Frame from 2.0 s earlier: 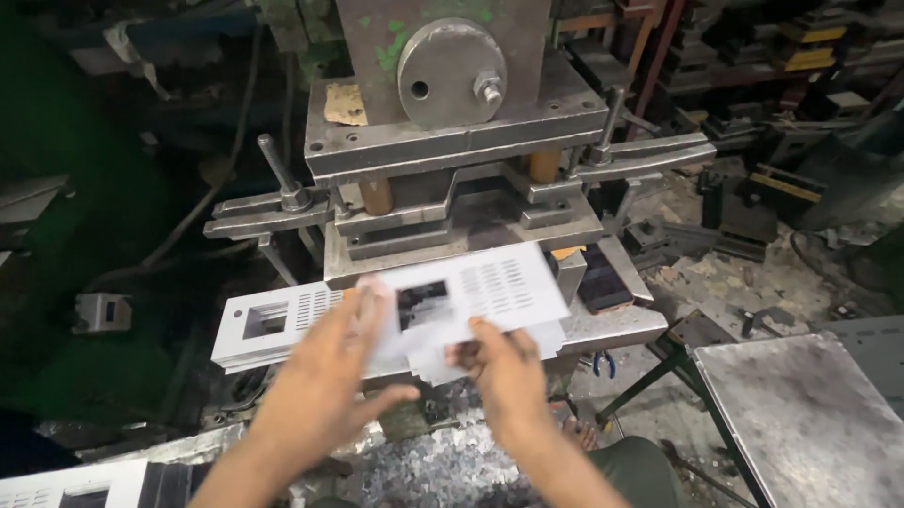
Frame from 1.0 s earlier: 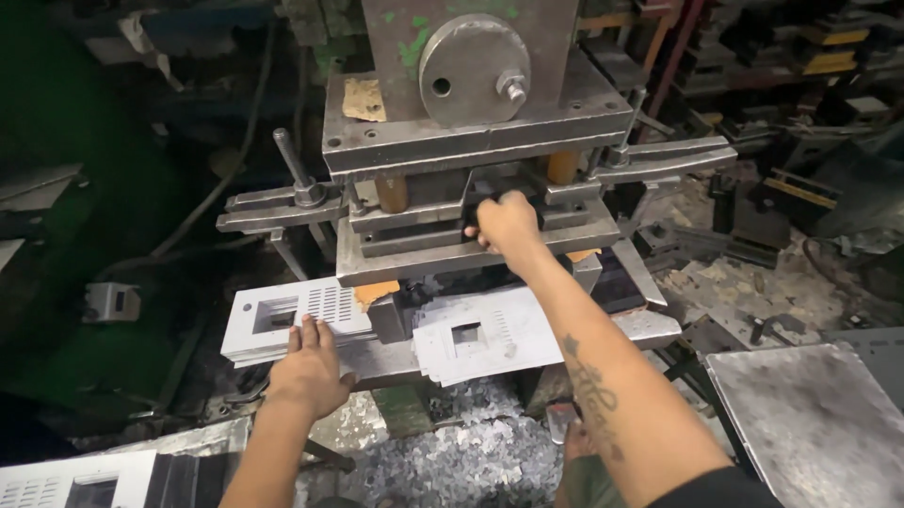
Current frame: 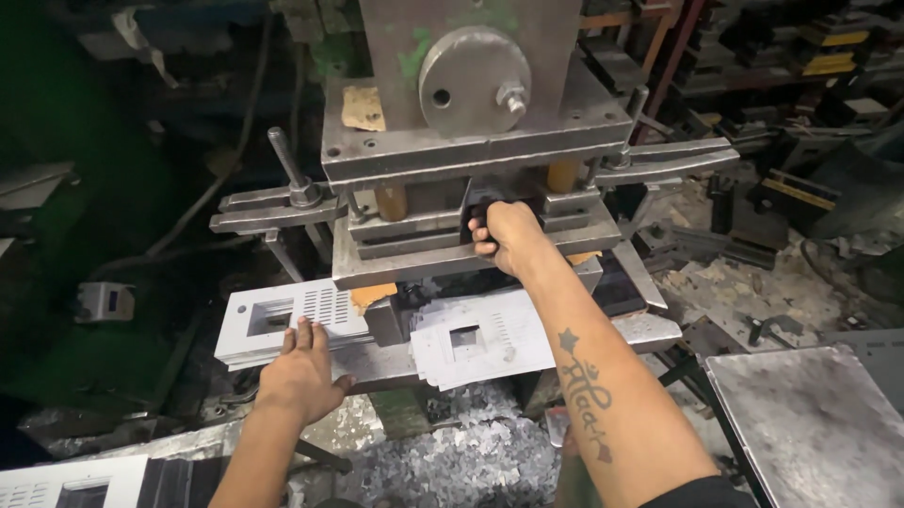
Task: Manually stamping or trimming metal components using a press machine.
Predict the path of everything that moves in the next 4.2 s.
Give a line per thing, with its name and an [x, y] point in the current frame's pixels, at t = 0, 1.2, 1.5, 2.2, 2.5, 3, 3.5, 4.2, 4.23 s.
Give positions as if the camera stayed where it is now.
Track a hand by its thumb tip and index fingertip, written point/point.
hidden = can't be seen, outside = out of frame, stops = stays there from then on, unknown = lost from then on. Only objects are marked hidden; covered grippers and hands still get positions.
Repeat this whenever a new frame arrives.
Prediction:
white slotted metal plate: [497, 188] [489, 339] stops
white slotted metal plate: [294, 315] [293, 316] [272, 394] [489, 243] [492, 200] [501, 183] stops
thin metal rod: hidden hidden [461, 424] [460, 295] [460, 243] hidden hidden hidden hidden
left hand: [350, 382]/[313, 322] [249, 357]/[257, 333] [232, 453]/[234, 419] [341, 317]/[325, 272] [319, 371]/[307, 310] [317, 359]/[308, 312] [323, 370]/[309, 315] stops
right hand: [489, 221]/[478, 213] [527, 360]/[519, 388] [478, 407]/[470, 421] [520, 250]/[514, 250] [485, 240]/[474, 244] [493, 213]/[483, 214] stops

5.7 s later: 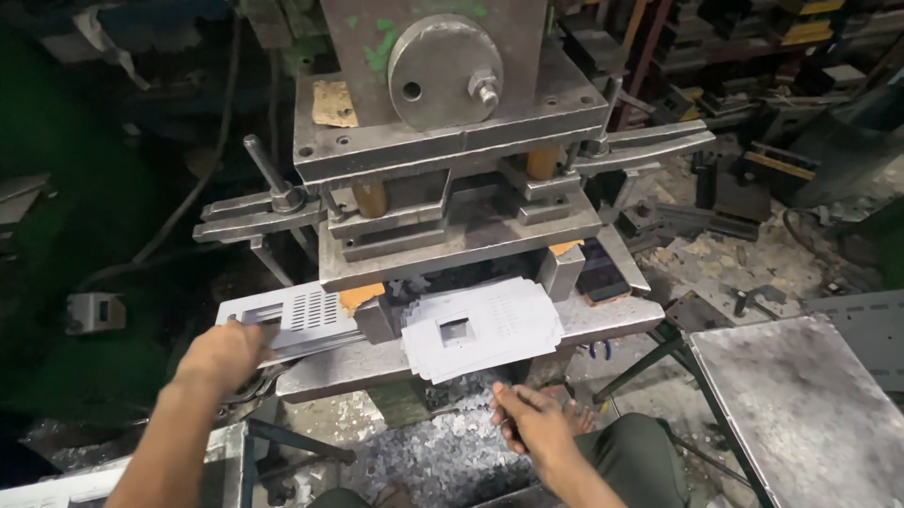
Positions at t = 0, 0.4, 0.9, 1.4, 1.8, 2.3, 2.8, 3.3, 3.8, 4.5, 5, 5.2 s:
white slotted metal plate: [285, 315] [272, 395] [458, 302] [469, 200] [476, 187] [470, 181] [472, 183] [474, 189] [467, 186] [455, 333] stops
white slotted metal plate: hidden [281, 319] [281, 319] [281, 319] [281, 319] [281, 319] [281, 319] [281, 319] [281, 319] [276, 370] [384, 372] [456, 303]
left hand: [267, 351]/[258, 341] [270, 443]/[255, 418] [365, 359]/[350, 328] [316, 372]/[288, 327] [314, 367]/[290, 330] [314, 370]/[287, 331] [321, 372]/[292, 331] [317, 391]/[290, 328] [294, 376]/[286, 327] [274, 387]/[272, 358] [377, 438]/[373, 393] [351, 333]/[337, 309]
right hand: [501, 388]/[498, 408] [462, 432]/[456, 443] [487, 329]/[479, 333] [470, 237]/[459, 240] [475, 216]/[465, 223] [481, 218]/[474, 209] [474, 215]/[467, 214] [476, 217]/[466, 211] [477, 214]/[471, 215] [502, 397]/[492, 408] [423, 408]/[411, 398] [486, 332]/[475, 335]

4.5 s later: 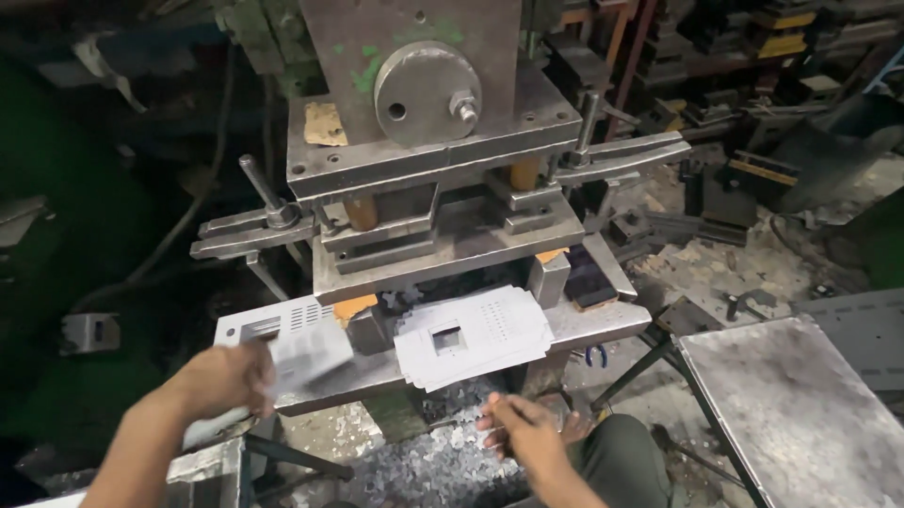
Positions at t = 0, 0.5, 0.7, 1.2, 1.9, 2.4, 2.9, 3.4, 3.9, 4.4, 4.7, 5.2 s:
white slotted metal plate: [268, 378] [372, 377] [442, 308] [457, 206] [465, 194] [462, 193] [461, 193] [459, 200] [468, 314] [463, 336] stops
white slotted metal plate: [280, 323] [280, 323] [280, 323] [280, 323] [280, 323] [280, 323] [280, 323] [280, 323] [281, 323] [260, 362] [241, 334] [271, 340]
thin metal rod: [472, 415] hidden hidden hidden hidden hidden hidden hidden hidden [449, 418] hidden hidden
left hand: [267, 396]/[265, 368] [368, 442]/[364, 398] [342, 340]/[328, 317] [321, 383]/[290, 333] [332, 392]/[292, 336] [333, 394]/[290, 336] [333, 393]/[289, 335] [329, 395]/[290, 337] [280, 374]/[275, 338] [259, 388]/[254, 365] [252, 379]/[238, 354] [231, 387]/[210, 406]
right hand: [495, 401]/[485, 413] [415, 412]/[403, 403] [475, 336]/[465, 339] [468, 242]/[458, 245] [472, 222]/[463, 219] [457, 222]/[448, 225] [454, 221]/[448, 225] [456, 218]/[448, 217] [502, 350]/[496, 361] [476, 416]/[474, 428] [456, 448]/[453, 456] [466, 455]/[465, 469]

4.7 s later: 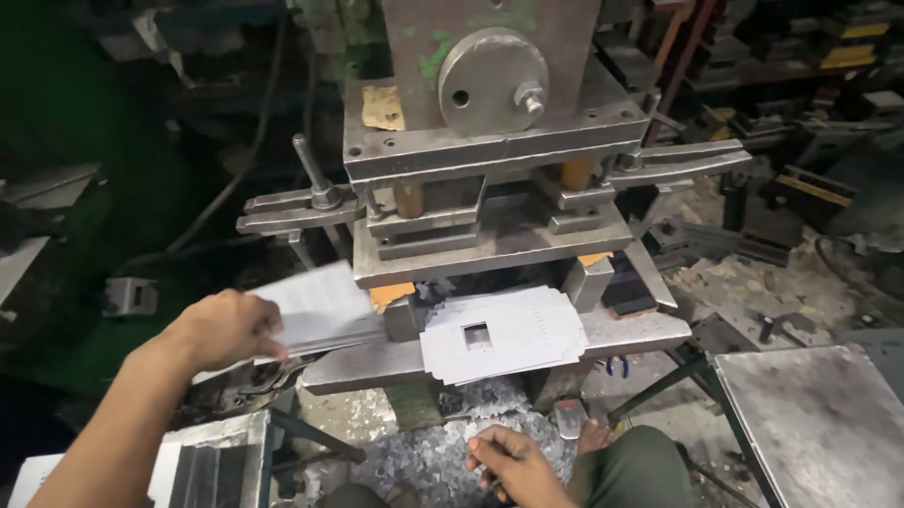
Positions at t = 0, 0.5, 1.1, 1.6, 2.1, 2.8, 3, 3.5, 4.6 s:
white slotted metal plate: [290, 313] [307, 321] [251, 326] [498, 231] [505, 189] [506, 189] [506, 189] [506, 194] [495, 334]
white slotted metal plate: [307, 323] [307, 323] [307, 323] [307, 323] [307, 323] [307, 323] [307, 323] [307, 323] [294, 346]
left hand: [286, 358]/[272, 332] [260, 363]/[239, 380] [171, 367]/[192, 369] [413, 261]/[435, 259] [329, 317]/[339, 316] [338, 382]/[300, 331] [338, 384]/[300, 332] [333, 383]/[299, 331] [276, 376]/[262, 356]
right hand: [477, 444]/[473, 452] [486, 452]/[483, 466] [481, 436]/[475, 448] [494, 267]/[483, 273] [498, 220]/[487, 221] [503, 224]/[492, 218] [501, 221]/[492, 221] [500, 219]/[490, 220] [520, 377]/[508, 392]

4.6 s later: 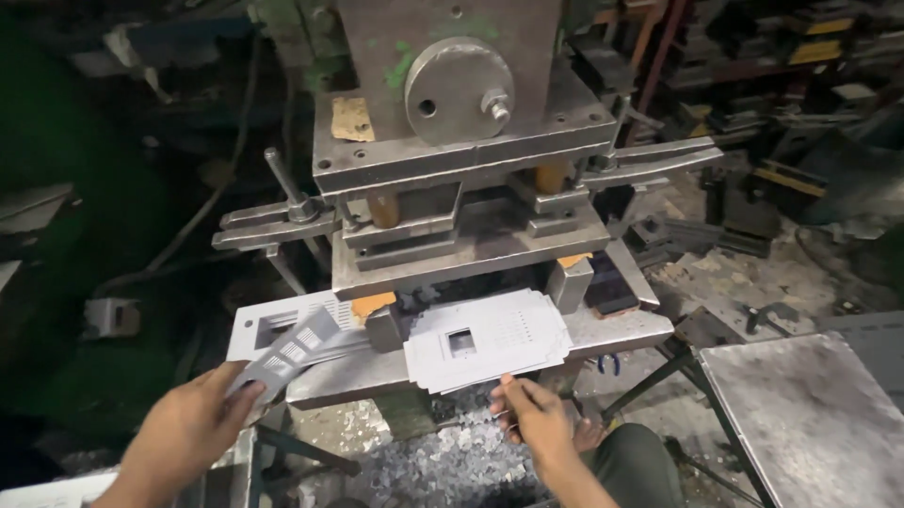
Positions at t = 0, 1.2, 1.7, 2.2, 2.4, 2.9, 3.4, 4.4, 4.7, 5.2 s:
white slotted metal plate: [280, 360] [481, 207] [486, 194] [489, 195] [485, 195] [486, 197] [488, 205] [480, 338] stops
white slotted metal plate: [292, 319] [292, 319] [292, 319] [292, 319] [292, 319] [292, 319] [292, 319] [303, 327] [283, 405] [404, 401]
left hand: [261, 391]/[247, 372] [373, 372]/[353, 318] [335, 376]/[309, 335] [336, 379]/[311, 333] [338, 381]/[310, 334] [336, 382]/[310, 334] [336, 382]/[311, 334] [273, 364]/[276, 341] [284, 445]/[285, 404] [370, 449]/[374, 410]
right hand: [508, 381]/[496, 396] [492, 231]/[482, 242] [474, 227]/[464, 235] [491, 228]/[481, 218] [487, 230]/[478, 224] [485, 228]/[476, 225] [488, 227]/[474, 222] [515, 413]/[502, 428] [489, 434]/[479, 446] [459, 424]/[452, 420]

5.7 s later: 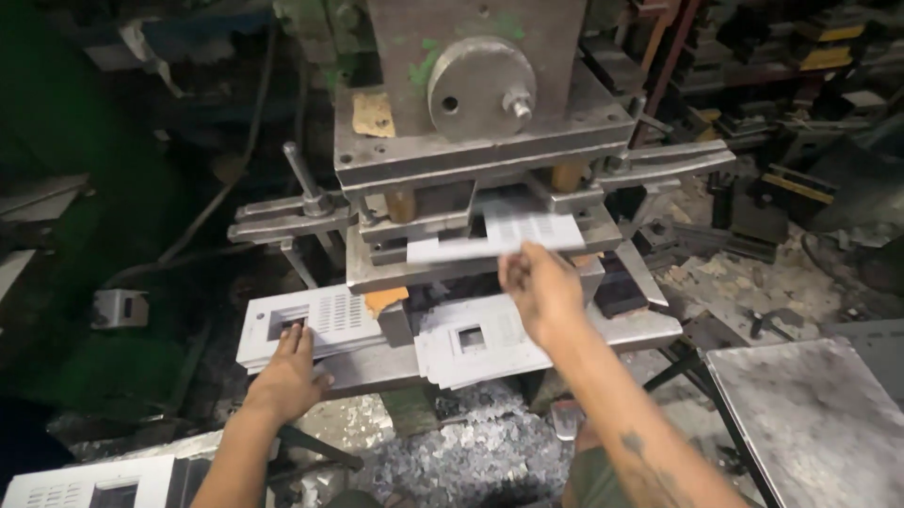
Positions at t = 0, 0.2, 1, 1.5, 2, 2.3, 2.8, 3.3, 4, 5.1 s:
white slotted metal plate: [494, 236] [497, 202] [498, 186] [498, 190] [497, 186] [496, 194] [484, 231] [506, 327] stops
white slotted metal plate: [311, 317] [311, 317] [311, 317] [311, 317] [311, 317] [311, 317] [311, 317] [304, 319] [411, 377] [497, 195]
left hand: [329, 380]/[302, 328] [325, 383]/[301, 329] [324, 384]/[300, 329] [326, 383]/[302, 328] [324, 384]/[301, 329] [323, 384]/[300, 329] [298, 370]/[300, 328] [285, 355]/[290, 331] [389, 427]/[393, 388] [329, 382]/[307, 326]
right hand: [529, 247]/[523, 251] [515, 239]/[509, 239] [496, 219]/[485, 210] [494, 223]/[484, 222] [494, 221]/[483, 221] [495, 224]/[480, 220] [509, 242]/[500, 248] [535, 392]/[523, 407] [460, 394]/[452, 385] [492, 220]/[482, 226]

